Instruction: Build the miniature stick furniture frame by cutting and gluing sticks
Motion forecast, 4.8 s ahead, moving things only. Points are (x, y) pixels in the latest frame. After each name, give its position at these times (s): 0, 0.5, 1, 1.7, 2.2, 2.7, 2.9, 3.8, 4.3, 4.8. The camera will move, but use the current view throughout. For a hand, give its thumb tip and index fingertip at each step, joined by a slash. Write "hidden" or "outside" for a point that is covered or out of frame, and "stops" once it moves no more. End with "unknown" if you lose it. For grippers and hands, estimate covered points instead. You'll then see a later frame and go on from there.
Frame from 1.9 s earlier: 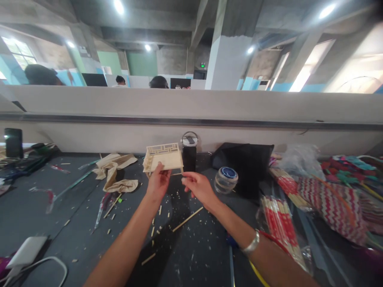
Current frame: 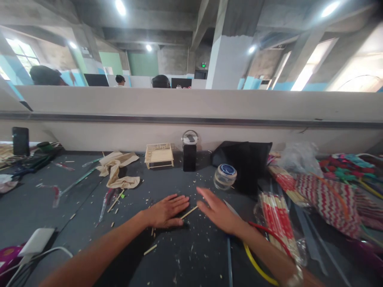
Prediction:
long wooden stick offcut: (189, 213) (189, 213) (189, 213) (189, 213) (189, 213) (189, 213) (189, 213) (189, 213) (129, 285) hidden
small wood scraps: (154, 231) (155, 230) (155, 230) (155, 230) (155, 230) (155, 230) (155, 230) (155, 230) (136, 258) outside
left hand: (183, 223)/(191, 206) (142, 189)/(140, 181) (150, 164)/(148, 162) (150, 166)/(149, 169) (150, 166)/(148, 168) (151, 167)/(148, 168) (151, 168)/(148, 167) (144, 214)/(151, 205) (117, 273)/(131, 248) (89, 285)/(108, 252)
right hand: (197, 203)/(196, 192) (166, 217)/(171, 197) (171, 170)/(173, 167) unknown

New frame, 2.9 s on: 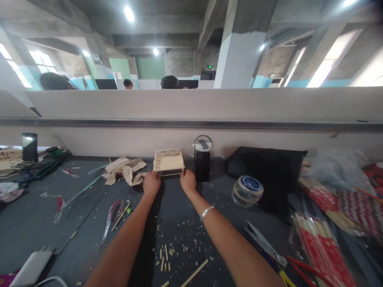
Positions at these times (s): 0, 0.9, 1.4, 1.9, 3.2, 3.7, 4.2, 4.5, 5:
long wooden stick offcut: (194, 273) (194, 273) outside hidden hidden hidden hidden hidden hidden
small wood scraps: (165, 257) (165, 257) outside outside hidden hidden hidden hidden hidden
left hand: (160, 176)/(156, 175) (152, 237)/(160, 223) outside/(137, 285) outside outside/(136, 286) unknown
right hand: (179, 176)/(182, 172) (179, 244)/(185, 212) outside/(157, 244) outside (115, 235)/(124, 208) outside outside/(199, 247) (156, 220)/(162, 198) unknown

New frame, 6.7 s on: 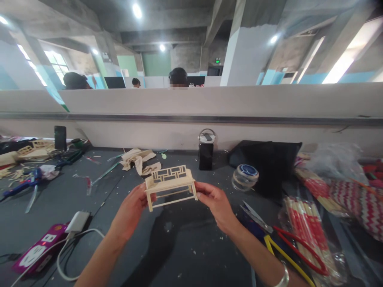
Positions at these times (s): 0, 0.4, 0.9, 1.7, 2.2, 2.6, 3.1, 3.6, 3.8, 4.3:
miniature stick furniture frame: (171, 186) (174, 199) (177, 201) (176, 191) (174, 184) (174, 187) (175, 193) (176, 161) stops
left hand: (146, 185)/(154, 185) (148, 187)/(151, 182) (152, 196)/(158, 185) (161, 202)/(164, 200) (162, 206)/(164, 203) (156, 213)/(157, 218) (156, 193)/(159, 191) (164, 158)/(166, 158) (164, 155)/(165, 155) (184, 216)/(184, 201)
right hand: (196, 194)/(192, 184) (199, 188)/(196, 179) (203, 188)/(199, 181) (201, 190)/(199, 180) (195, 197)/(197, 182) (195, 203)/(193, 188) (198, 205)/(190, 188) (185, 164)/(184, 161) (185, 162)/(186, 159) (206, 215)/(212, 199)

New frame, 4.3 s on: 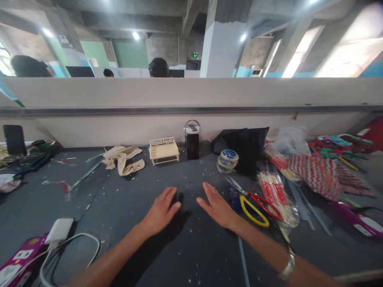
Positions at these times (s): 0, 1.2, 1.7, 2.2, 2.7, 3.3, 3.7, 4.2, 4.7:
right hand: (198, 198)/(202, 184) (127, 234)/(139, 202) unknown

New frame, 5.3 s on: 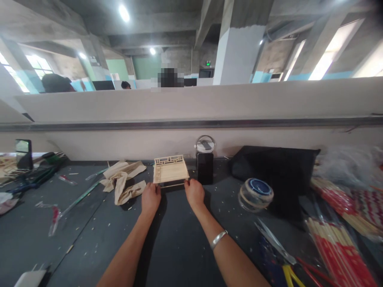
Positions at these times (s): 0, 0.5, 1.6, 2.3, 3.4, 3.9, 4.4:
miniature stick furniture frame: (171, 171) (170, 172) (165, 197) (165, 188) (183, 246) (186, 269) (186, 269)
left hand: (157, 186)/(159, 189) (157, 186)/(159, 190) (137, 174)/(149, 187) (143, 181)/(152, 187) (159, 285)/(167, 279) outside unknown
right hand: (185, 185)/(189, 183) (185, 184)/(189, 182) (191, 171)/(192, 182) (191, 174)/(193, 181) (219, 270)/(213, 268) outside (275, 206)/(274, 202)

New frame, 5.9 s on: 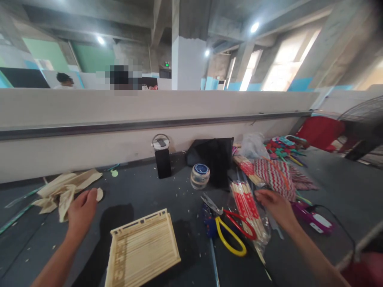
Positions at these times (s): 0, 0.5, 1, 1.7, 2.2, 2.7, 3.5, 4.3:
chopstick packet with red print: hidden hidden (213, 239) outside outside outside outside outside
bare wooden chopstick: hidden hidden hidden hidden (224, 267) (228, 285) (137, 223) (141, 220)
left hand: (94, 192)/(96, 201) outside outside outside/(207, 284) outside unknown
right hand: (255, 192)/(253, 193) (243, 169)/(244, 166) (228, 212)/(225, 208) outside (242, 250)/(239, 251) (250, 259)/(248, 251) (159, 216)/(161, 217) (160, 215)/(160, 214)

